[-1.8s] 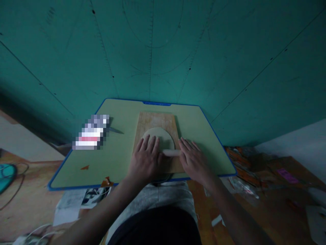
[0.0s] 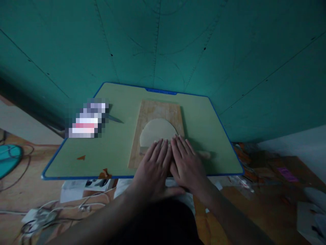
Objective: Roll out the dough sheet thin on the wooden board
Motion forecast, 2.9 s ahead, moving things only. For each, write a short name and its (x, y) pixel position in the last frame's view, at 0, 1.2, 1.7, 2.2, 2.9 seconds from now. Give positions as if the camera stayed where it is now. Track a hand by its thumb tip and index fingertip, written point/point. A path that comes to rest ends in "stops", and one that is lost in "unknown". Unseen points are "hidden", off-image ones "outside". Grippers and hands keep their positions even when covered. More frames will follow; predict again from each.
wooden rolling pin: (175, 153) (171, 149) (154, 145) (155, 129) (154, 133)
left hand: (188, 194)/(175, 145) (166, 162)/(164, 141) (147, 154)/(144, 135) (151, 119)/(143, 115) (154, 129)/(146, 122)
right hand: (171, 158)/(170, 136) (186, 153)/(186, 139) (167, 144)/(166, 133) (168, 114)/(164, 111) (170, 122)/(166, 116)

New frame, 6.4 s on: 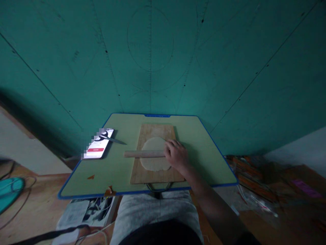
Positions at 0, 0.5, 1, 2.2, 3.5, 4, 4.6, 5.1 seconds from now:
wooden rolling pin: (148, 154) (149, 154) (149, 154) (152, 155) (154, 149) (156, 150) stops
right hand: (167, 147)/(164, 147) (167, 147)/(163, 147) (167, 147)/(164, 146) (163, 152)/(163, 147) (168, 147)/(170, 150) (172, 147)/(172, 149) (180, 143)/(179, 149) (182, 143)/(178, 146)

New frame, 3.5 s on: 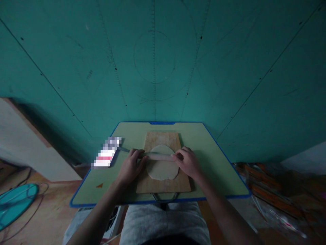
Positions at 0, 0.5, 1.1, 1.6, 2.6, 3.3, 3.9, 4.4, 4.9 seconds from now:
wooden rolling pin: (160, 157) (161, 158) (162, 158) (163, 158) (162, 151) (161, 136) (161, 134) (163, 138) (163, 143)
left hand: (146, 157)/(145, 153) (146, 158)/(143, 156) (136, 155)/(135, 162) (136, 156)/(136, 155) (140, 152)/(139, 152) (138, 138)/(137, 136) (143, 137)/(140, 131) (141, 137)/(142, 137) (142, 139)/(144, 138)
right hand: (173, 154)/(176, 158) (177, 155)/(177, 156) (185, 151)/(184, 157) (187, 150)/(183, 153) (184, 145)/(183, 147) (182, 134)/(181, 133) (180, 135)/(178, 130) (183, 135)/(181, 136) (181, 136)/(179, 137)

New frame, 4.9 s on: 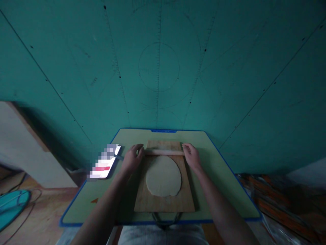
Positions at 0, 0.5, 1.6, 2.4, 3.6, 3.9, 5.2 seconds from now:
wooden rolling pin: (164, 152) (164, 157) (164, 174) (164, 177) (165, 176) (166, 177) (166, 161)
left hand: (143, 148)/(144, 147) (141, 149)/(144, 150) (142, 168)/(139, 175) (145, 165)/(143, 165) (152, 168)/(150, 167) (160, 168)/(157, 169) (160, 143)/(159, 145)
right hand: (183, 146)/(181, 146) (186, 145)/(183, 148) (186, 167)/(186, 173) (185, 165)/(184, 164) (181, 165)/(178, 162) (176, 167)/(175, 164) (172, 141)/(172, 141)

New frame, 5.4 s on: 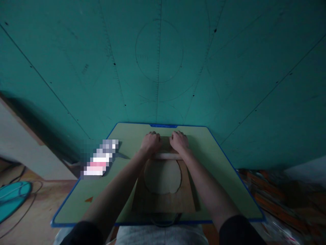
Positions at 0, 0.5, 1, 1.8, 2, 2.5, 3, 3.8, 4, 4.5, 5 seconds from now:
wooden rolling pin: (165, 157) (165, 162) (171, 169) (203, 170) (203, 169) (201, 168) (200, 167) (182, 164) (183, 167) (186, 165) (196, 164)
round dough sheet: (163, 174) (163, 174) (161, 173) (168, 173) (165, 172) (164, 171) (165, 174) (161, 187) (160, 186) (164, 179) (164, 175)
left hand: (159, 138)/(158, 139) (160, 149)/(158, 149) (167, 152)/(164, 149) (166, 149)/(163, 153) (151, 156)/(151, 158) (180, 173)/(176, 157) (179, 183)/(174, 163) (156, 197)/(157, 171) (161, 190)/(156, 167) (156, 168)/(153, 156) (186, 179)/(183, 163)
right hand: (171, 137)/(172, 137) (171, 144)/(170, 143) (176, 174)/(172, 170) (212, 180)/(208, 173) (212, 179)/(209, 172) (209, 177)/(207, 171) (208, 176)/(207, 171) (193, 173)/(189, 167) (192, 174)/(189, 168) (196, 173)/(192, 166) (204, 173)/(201, 167)

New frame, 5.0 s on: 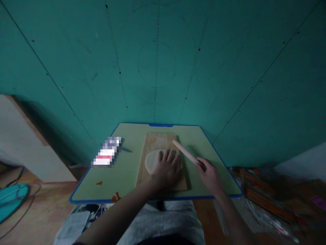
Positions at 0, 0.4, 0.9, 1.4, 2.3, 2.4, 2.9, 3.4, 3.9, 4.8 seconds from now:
wooden rolling pin: (190, 157) (187, 156) (157, 167) (159, 160) (159, 165) (157, 165) (150, 159) (155, 152) (144, 146) (155, 147)
left hand: (181, 168)/(179, 156) (160, 172)/(165, 162) (148, 159)/(148, 151) (150, 152)/(149, 148) (151, 168)/(152, 160) (148, 170)/(149, 162) (150, 157)/(144, 148) (150, 159)/(148, 157) (145, 152)/(141, 156) (152, 154)/(149, 155)
right hand: (196, 163)/(194, 159) (194, 163)/(191, 159) (165, 168)/(161, 167) (166, 148)/(165, 148) (165, 156)/(163, 156) (163, 156)/(161, 156) (156, 143)/(154, 141) (168, 138)/(163, 134) (171, 154)/(170, 154) (187, 157)/(184, 155)

